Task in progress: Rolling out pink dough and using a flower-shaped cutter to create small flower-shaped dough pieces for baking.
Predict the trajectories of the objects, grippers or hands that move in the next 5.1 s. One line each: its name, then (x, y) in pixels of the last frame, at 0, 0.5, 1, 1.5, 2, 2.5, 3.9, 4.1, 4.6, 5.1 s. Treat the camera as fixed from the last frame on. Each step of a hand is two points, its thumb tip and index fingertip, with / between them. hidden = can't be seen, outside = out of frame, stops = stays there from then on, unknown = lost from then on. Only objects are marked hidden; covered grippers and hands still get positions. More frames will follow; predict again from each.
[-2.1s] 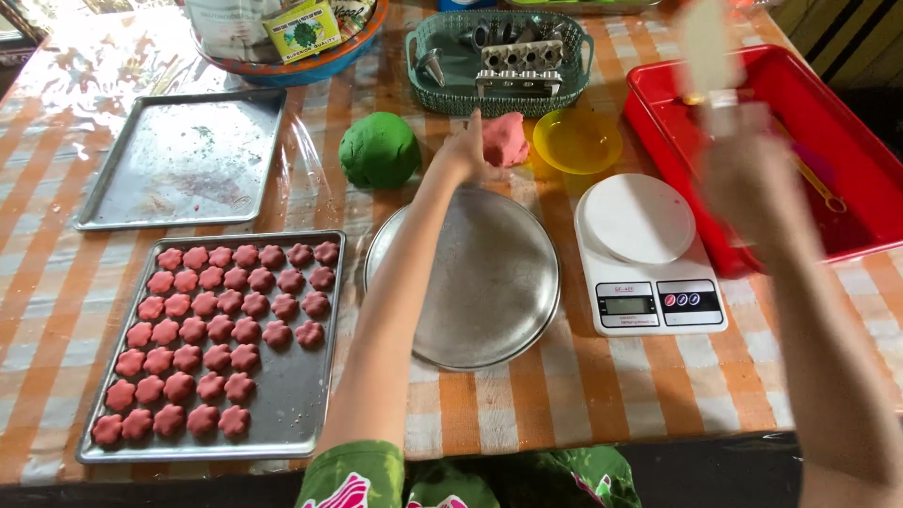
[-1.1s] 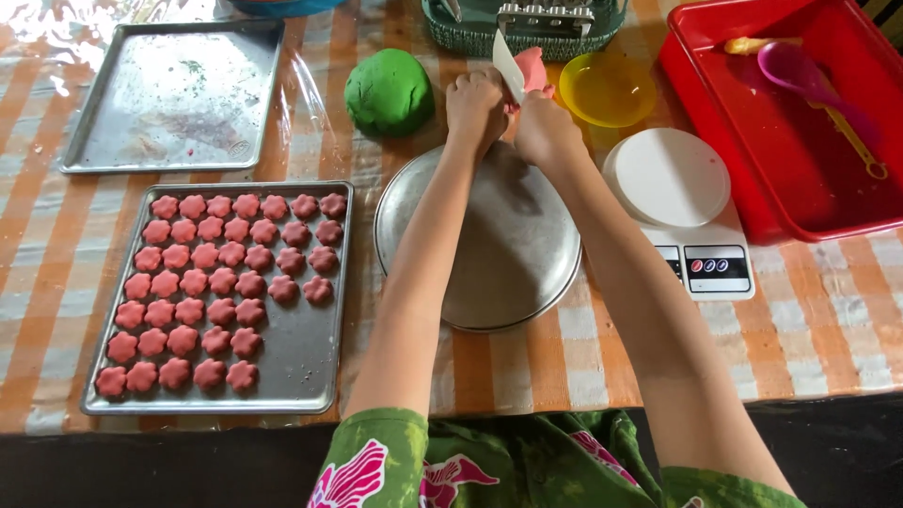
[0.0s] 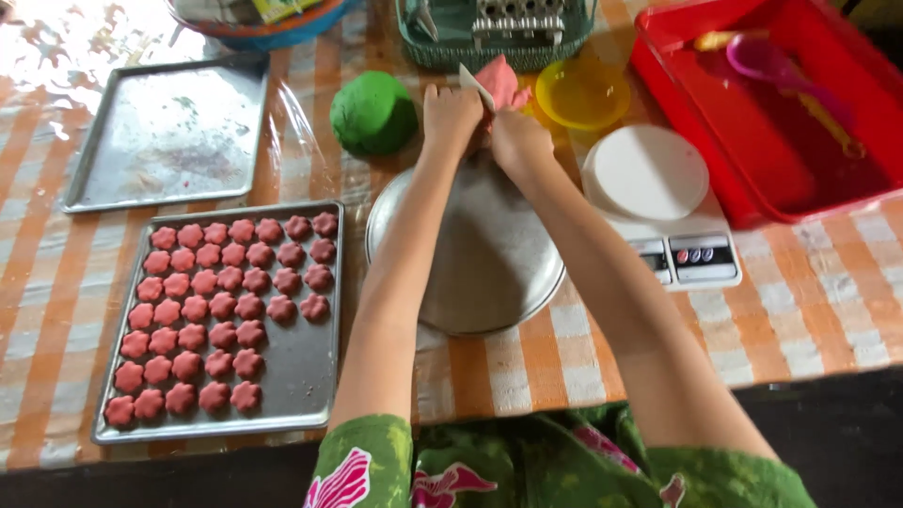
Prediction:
white plastic spatula: (484, 96) (477, 113) (590, 37) (687, 107) stops
small portion of pink dough: (473, 124) (440, 31) (465, 96) (669, 139) (624, 139) (652, 140) (651, 165) (620, 178) hidden hidden
left hand: (473, 106)/(469, 105) (465, 41)/(452, 25) (485, 79)/(480, 85) (688, 155)/(683, 132) (646, 151)/(638, 133) (671, 155)/(666, 136) (485, 366)/(461, 292) (487, 373)/(462, 308) (494, 348)/(450, 287) (492, 351)/(458, 291)
right hand: (511, 131)/(509, 119) (494, 135)/(492, 135) (607, 82)/(599, 84) (746, 212)/(729, 197) (688, 291)/(662, 261) (719, 294)/(692, 259) (638, 156)/(635, 153) (601, 160)/(603, 165) (426, 214)/(421, 203) (426, 208)/(422, 194)

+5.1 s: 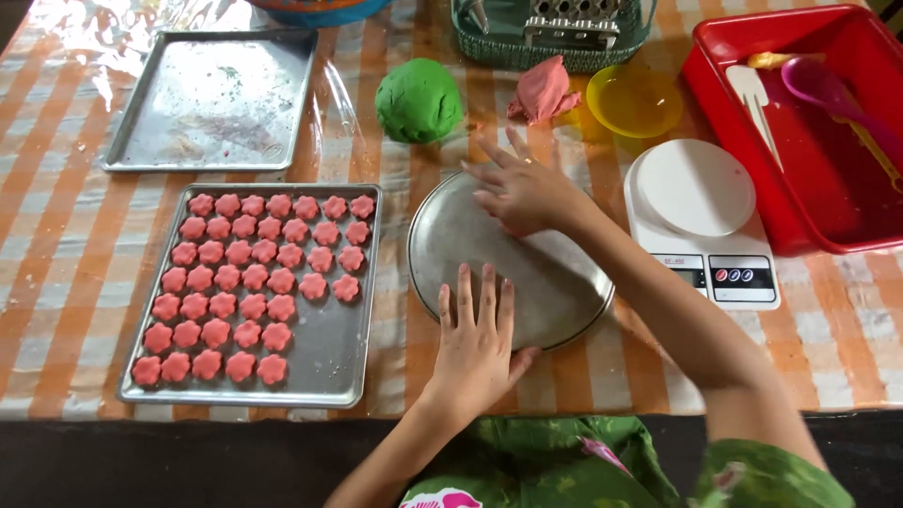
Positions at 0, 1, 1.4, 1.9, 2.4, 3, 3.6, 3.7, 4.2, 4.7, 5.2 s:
small portion of pink dough: hidden (513, 240) (487, 229) (507, 227) (531, 226) (506, 271) (504, 233) (513, 229) (479, 257) (492, 256) (502, 261)
left hand: (536, 346)/(505, 283) (535, 345)/(536, 293) (534, 344)/(535, 296) (528, 343)/(535, 292) (536, 347)/(532, 285) (490, 242)/(520, 243) (501, 252)/(491, 197) (528, 266)/(498, 199) (432, 220)/(457, 234) (459, 229)/(479, 216) (495, 245)/(513, 272)
right hand: (477, 197)/(471, 183) (486, 238)/(474, 197) (426, 197)/(427, 156) (494, 190)/(498, 152) (537, 180)/(521, 202) (507, 270)/(481, 204) (495, 243)/(484, 193) (496, 252)/(494, 194) (492, 267)/(486, 215) (487, 279)/(484, 232) (496, 271)/(520, 263)

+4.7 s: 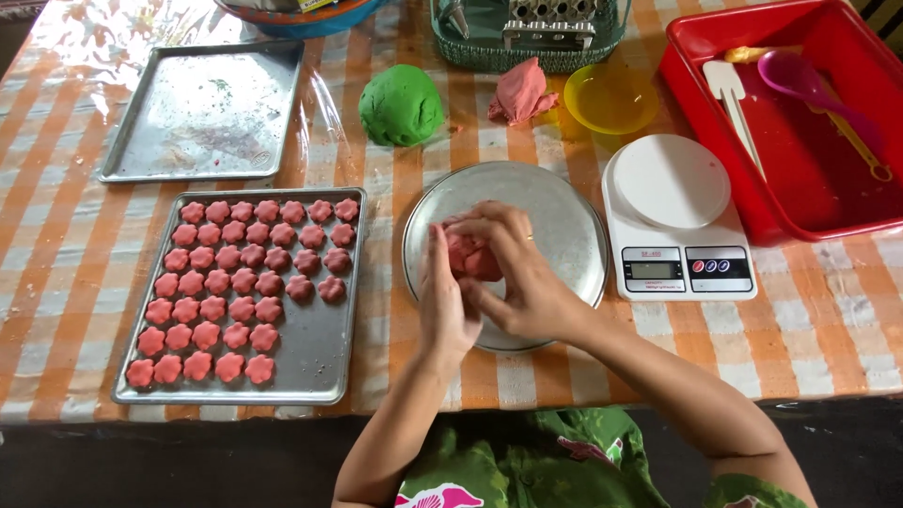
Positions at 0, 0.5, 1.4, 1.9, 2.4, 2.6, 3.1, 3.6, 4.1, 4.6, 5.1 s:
small portion of pink dough: (471, 254) (479, 258) (497, 266) (487, 316) (544, 234) (511, 249) hidden hidden hidden (512, 268) (505, 230)
left hand: (439, 228)/(460, 216) (475, 243)/(493, 269) (504, 277)/(488, 225) (460, 284)/(492, 216) (516, 299)/(471, 239) (515, 333)/(458, 258) (509, 324)/(455, 256) (507, 327)/(455, 259) (510, 321)/(452, 263) stops
right hand: (465, 276)/(461, 230) (473, 267)/(497, 259) (525, 255)/(489, 205) (489, 337)/(455, 282) (516, 191)/(521, 239) (476, 248)/(470, 195) (479, 276)/(480, 215) (445, 291)/(446, 221) (414, 235)/(416, 179) (497, 260)/(489, 244) (505, 222)/(503, 190)

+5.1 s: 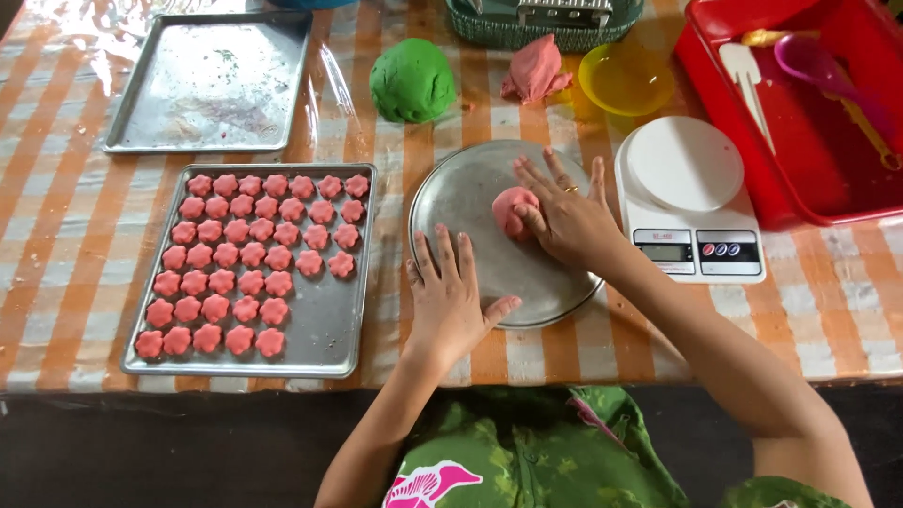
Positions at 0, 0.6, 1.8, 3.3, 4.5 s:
small portion of pink dough: (515, 212) (500, 256) (497, 236) (519, 204) (511, 202)
left hand: (522, 301)/(461, 237) (515, 308)/(460, 239) (517, 306)/(459, 242) (519, 305)/(460, 243) (478, 148)/(501, 183)
right hand: (516, 203)/(513, 172) (489, 254)/(478, 197) (481, 250)/(467, 225) (491, 192)/(514, 221) (534, 194)/(534, 187)

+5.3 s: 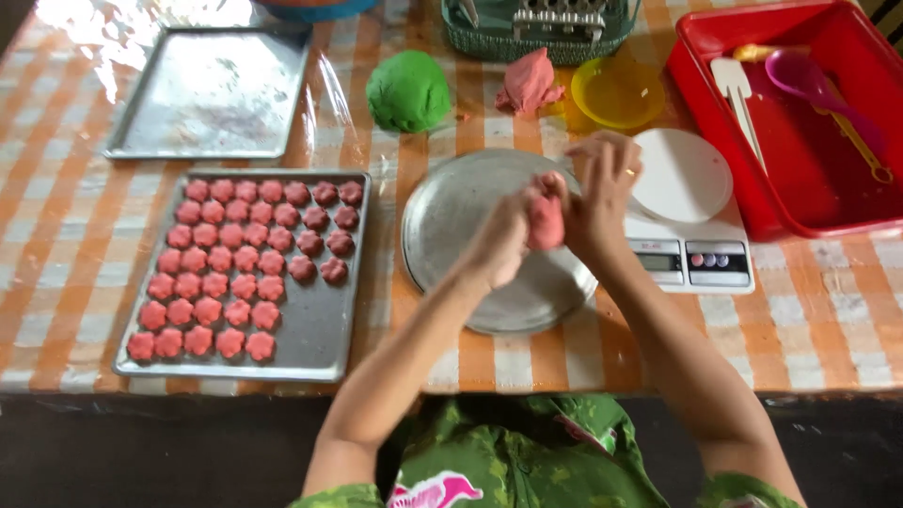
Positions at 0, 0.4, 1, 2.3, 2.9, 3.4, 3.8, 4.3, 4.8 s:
small portion of pink dough: (545, 220) (524, 209) (534, 225) (536, 240) (512, 229) (533, 226) (530, 220) (513, 242) (538, 231)
left hand: (531, 176)/(551, 205) (497, 156)/(525, 198) (557, 186)/(566, 169) (575, 200)/(582, 218) (488, 161)/(553, 143) (526, 164)/(570, 160) (521, 174)/(536, 187) (469, 164)/(521, 153) (516, 175)/(559, 174)
right hand: (546, 169)/(575, 152) (517, 220)/(525, 193) (575, 176)/(551, 195) (546, 205)/(584, 185) (508, 242)/(494, 207) (559, 184)/(556, 155) (575, 196)/(566, 138) (492, 236)/(496, 227) (542, 224)/(526, 178)

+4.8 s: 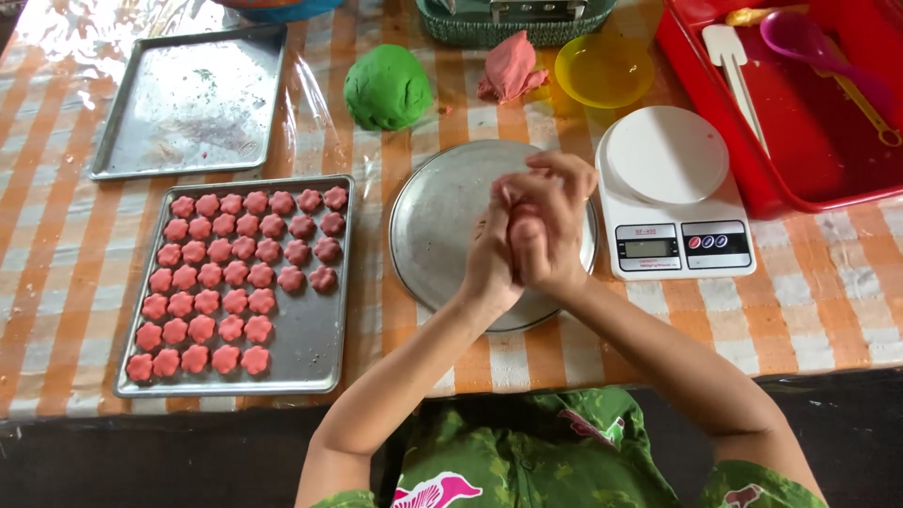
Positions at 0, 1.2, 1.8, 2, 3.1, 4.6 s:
small portion of pink dough: (519, 230) hidden hidden (509, 198) hidden (504, 237)
left hand: (494, 174)/(539, 169) (505, 315)/(444, 243) (499, 314)/(442, 244) stops
right hand: (519, 225)/(502, 177) (434, 241)/(433, 191) (439, 254)/(430, 206) (492, 190)/(482, 169) (453, 261)/(443, 229) (441, 190)/(441, 216)

